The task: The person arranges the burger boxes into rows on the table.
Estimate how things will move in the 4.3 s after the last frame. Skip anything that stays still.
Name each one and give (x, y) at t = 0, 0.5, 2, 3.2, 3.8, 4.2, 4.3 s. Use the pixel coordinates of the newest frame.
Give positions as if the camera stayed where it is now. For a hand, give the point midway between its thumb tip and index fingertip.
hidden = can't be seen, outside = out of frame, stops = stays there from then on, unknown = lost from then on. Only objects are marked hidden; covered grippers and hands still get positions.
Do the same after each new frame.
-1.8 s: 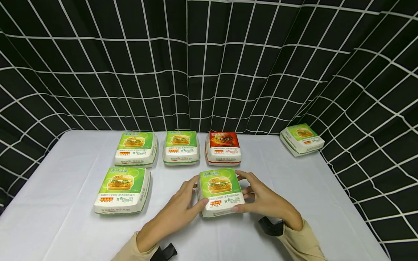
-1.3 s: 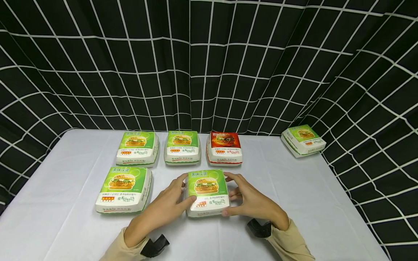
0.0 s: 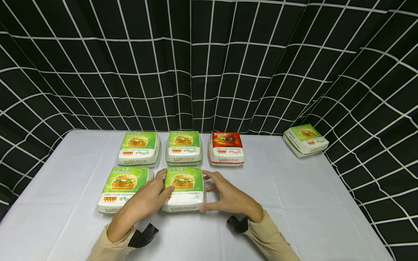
left hand: (174, 178) (171, 175) (179, 172) (247, 186) (270, 182) (278, 176) (279, 175)
right hand: (204, 190) (202, 190) (218, 180) (271, 162) (291, 155) (303, 150) (306, 149)

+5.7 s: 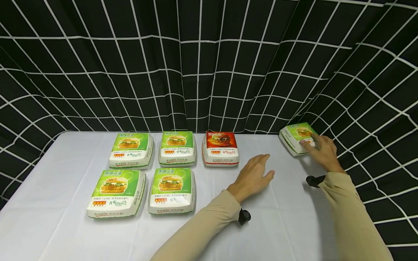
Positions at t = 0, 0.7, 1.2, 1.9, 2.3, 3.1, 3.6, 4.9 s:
green and white burger box: (301, 138) (300, 141) (295, 144) (284, 153) (279, 159) (279, 168) (278, 174) (252, 186)
right hand: (313, 138) (315, 141) (309, 143) (300, 153) (297, 155) (295, 161) (296, 165) (267, 174)

